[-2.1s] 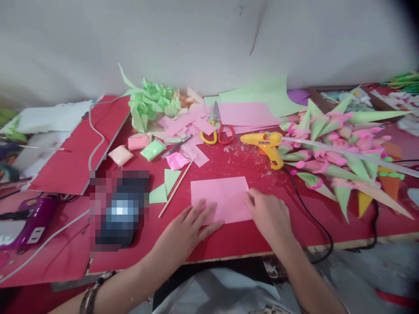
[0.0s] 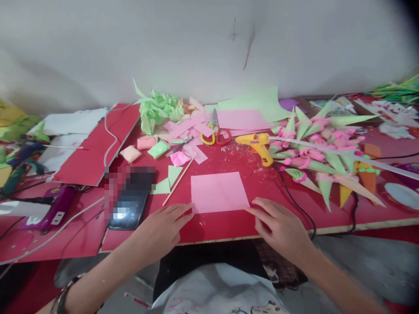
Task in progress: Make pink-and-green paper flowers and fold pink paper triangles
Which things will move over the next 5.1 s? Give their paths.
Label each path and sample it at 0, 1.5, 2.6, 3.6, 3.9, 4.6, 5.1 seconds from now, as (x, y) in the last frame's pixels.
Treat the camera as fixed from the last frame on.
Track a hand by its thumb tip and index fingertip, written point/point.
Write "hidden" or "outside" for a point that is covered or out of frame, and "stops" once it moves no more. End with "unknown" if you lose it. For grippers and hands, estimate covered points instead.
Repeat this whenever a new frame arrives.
pink folding paper sheet: (219, 192) (220, 199) (218, 205) (239, 176) (216, 189) (224, 190) (228, 198)
left hand: (175, 230)/(195, 216) (199, 195)/(199, 199) (213, 192)/(204, 200) (174, 183)/(183, 175) (206, 200)/(210, 216) (184, 171)/(169, 144) (209, 155)/(202, 173)
right hand: (262, 217)/(248, 210) (244, 184)/(239, 183) (236, 188)/(232, 196) (265, 169)/(260, 178) (236, 175)/(229, 178) (254, 182)/(245, 187) (262, 174)/(259, 190)

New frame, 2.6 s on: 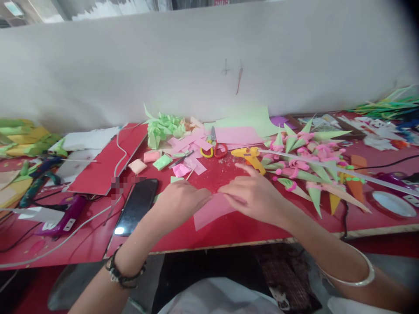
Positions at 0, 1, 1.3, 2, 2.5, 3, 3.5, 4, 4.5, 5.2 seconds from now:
pink folding paper sheet: (213, 208) (231, 183) (212, 195) (217, 194) (221, 201) (219, 202) (224, 200) (234, 196) (256, 193) (239, 204)
pink rectangular half sheet: hidden hidden hidden hidden hidden hidden hidden (194, 194) (170, 194) (175, 181)
left hand: (208, 196)/(201, 204) (175, 187)/(184, 182) (203, 205)/(207, 219) (184, 179)/(172, 156) (204, 165)/(199, 180) (201, 166)/(194, 183) (199, 168)/(193, 183) (181, 183)/(182, 190) (150, 181)/(151, 195) (224, 222)/(224, 193)
right hand: (227, 193)/(225, 200) (251, 176)/(249, 185) (229, 182)/(224, 186) (242, 187)/(235, 192) (249, 181)/(248, 195) (246, 182)/(253, 198) (245, 186)/(251, 202) (251, 183)/(250, 196) (275, 179)/(274, 192) (254, 190)/(250, 174)

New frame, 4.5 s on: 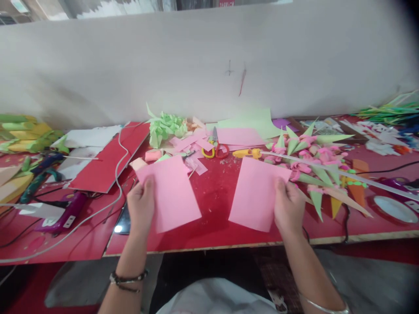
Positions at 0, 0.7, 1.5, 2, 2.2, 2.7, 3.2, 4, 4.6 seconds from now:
pink folding paper sheet: (257, 194) (239, 205) (233, 203) (233, 206) (234, 206) (234, 206) (233, 203) (230, 200) (229, 200)
pink rectangular half sheet: (170, 194) (176, 181) stops
left hand: (151, 180)/(151, 194) (225, 223)/(225, 194) (201, 191)/(205, 173) (225, 210)/(224, 193) (210, 197)/(217, 190) (204, 191)/(213, 180) (226, 226)/(228, 198) (225, 217)/(224, 189) (225, 219)/(224, 190)
right hand: (277, 181)/(276, 194) (255, 191)/(251, 176) (254, 207)/(245, 208) (253, 210)/(244, 211) (254, 210)/(245, 212) (254, 212)/(245, 211) (244, 212)/(243, 215) (232, 197)/(238, 204) (232, 196)/(238, 203)

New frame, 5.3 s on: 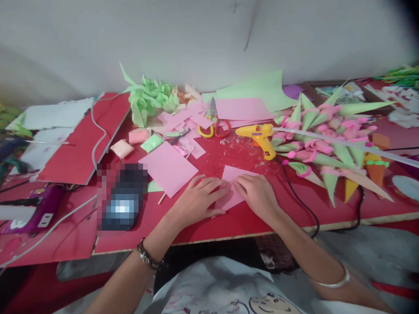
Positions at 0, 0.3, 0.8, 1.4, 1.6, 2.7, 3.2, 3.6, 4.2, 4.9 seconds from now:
pink folding paper sheet: (232, 187) (232, 187) (231, 188) (236, 187) (236, 187) (247, 215) (237, 224) (229, 212) (227, 200) (229, 196)
left hand: (227, 213)/(230, 189) (224, 213)/(231, 200) (218, 220)/(229, 193) (219, 223)/(230, 192) (218, 221)/(230, 192) (247, 238)/(247, 213) (222, 228)/(230, 223) (213, 224)/(218, 220) (214, 216)/(207, 218) (216, 219)/(232, 214)
right hand: (235, 182)/(240, 190) (236, 183)/(240, 191) (238, 187)/(235, 182) (242, 222)/(233, 209) (259, 207)/(251, 197) (261, 232)/(248, 227) (260, 229)/(242, 220) (243, 224)/(233, 217) (229, 212)/(235, 214) (237, 205)/(241, 212)

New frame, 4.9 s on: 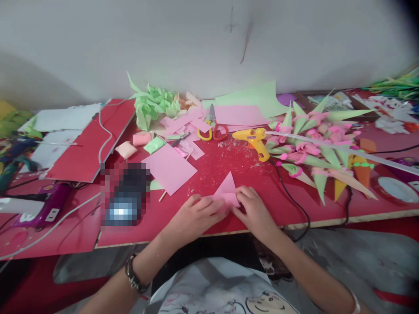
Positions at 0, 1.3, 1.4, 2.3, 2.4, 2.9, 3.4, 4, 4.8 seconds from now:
pink folding paper sheet: (226, 194) (224, 199) (224, 199) (225, 189) (237, 193) (240, 191) (239, 191) (238, 193) (236, 193)
narrow pink paper strip: hidden hidden hidden hidden hidden hidden hidden (248, 185) (266, 188)
left hand: (213, 215)/(228, 210) (183, 222)/(205, 217) (182, 223)/(204, 216) (218, 203)/(225, 194) (219, 201)/(222, 194) (228, 193)/(227, 177) (228, 191)/(227, 180) (227, 192)/(230, 179) (228, 189)/(228, 175)
right hand: (233, 203)/(237, 209) (268, 217)/(243, 209) (265, 214)/(245, 210) (236, 187)/(232, 194) (240, 183)/(235, 192) (242, 176)/(237, 175) (244, 179)/(237, 182) (252, 188)/(245, 184) (269, 191)/(259, 188)

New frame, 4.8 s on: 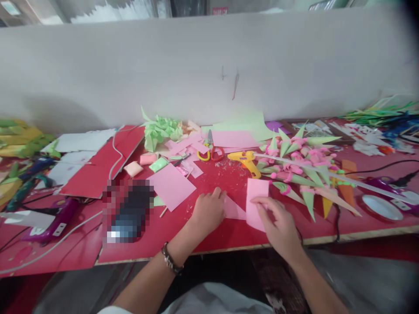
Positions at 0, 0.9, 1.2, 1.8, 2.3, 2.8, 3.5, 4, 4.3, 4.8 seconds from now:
pink folding paper sheet: (232, 209) (220, 211) (223, 217) (222, 227) (218, 218) stops
narrow pink paper strip: (257, 203) (175, 143) stops
left hand: (224, 205)/(225, 192) (178, 146)/(178, 142) (205, 221)/(220, 191) (213, 248)/(223, 228) (205, 226)/(204, 229) (203, 220)/(197, 231) (201, 219)/(197, 226) (198, 226)/(204, 218) (197, 228)/(203, 215) (197, 227)/(203, 214)
right hand: (260, 206)/(252, 204) (233, 211)/(227, 194) (240, 216)/(227, 213) (243, 230)/(230, 228) (231, 220)/(237, 228) (229, 213)/(234, 222) (229, 209)/(233, 220) (229, 208)/(229, 209) (217, 235)/(203, 229) (232, 233)/(223, 225)

